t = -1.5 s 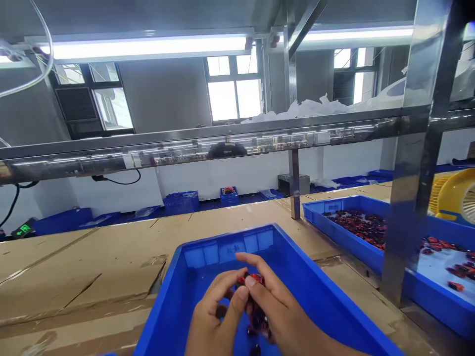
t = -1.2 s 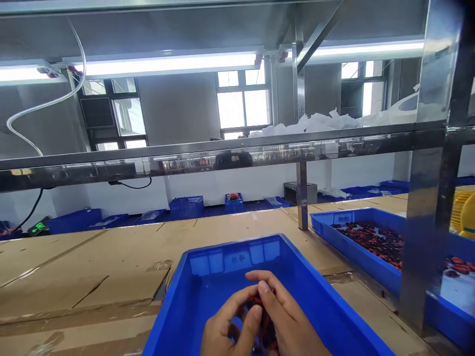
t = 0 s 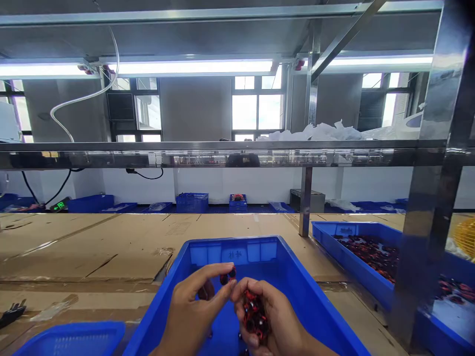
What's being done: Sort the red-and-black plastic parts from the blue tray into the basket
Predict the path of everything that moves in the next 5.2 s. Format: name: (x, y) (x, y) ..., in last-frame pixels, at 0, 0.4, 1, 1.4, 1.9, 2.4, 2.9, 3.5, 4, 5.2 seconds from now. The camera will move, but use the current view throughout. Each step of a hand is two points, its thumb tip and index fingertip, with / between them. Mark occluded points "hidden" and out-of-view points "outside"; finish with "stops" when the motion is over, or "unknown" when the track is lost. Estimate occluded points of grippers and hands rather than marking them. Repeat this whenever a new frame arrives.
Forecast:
handful of red-and-black plastic parts: (255, 314) (257, 327) (251, 339) (268, 312) (268, 310) (267, 322) (262, 333) (255, 347) outside (247, 335)
small red-and-black plastic part: hidden hidden hidden hidden hidden hidden (269, 332) (171, 291) hidden hidden
right hand: (246, 280)/(235, 298) (246, 281)/(228, 310) (238, 289)/(226, 317) (263, 264)/(247, 275) (263, 259)/(249, 295) (261, 272)/(250, 318) (256, 269)/(255, 314) (241, 312)/(226, 337) outside (241, 312)/(234, 327)

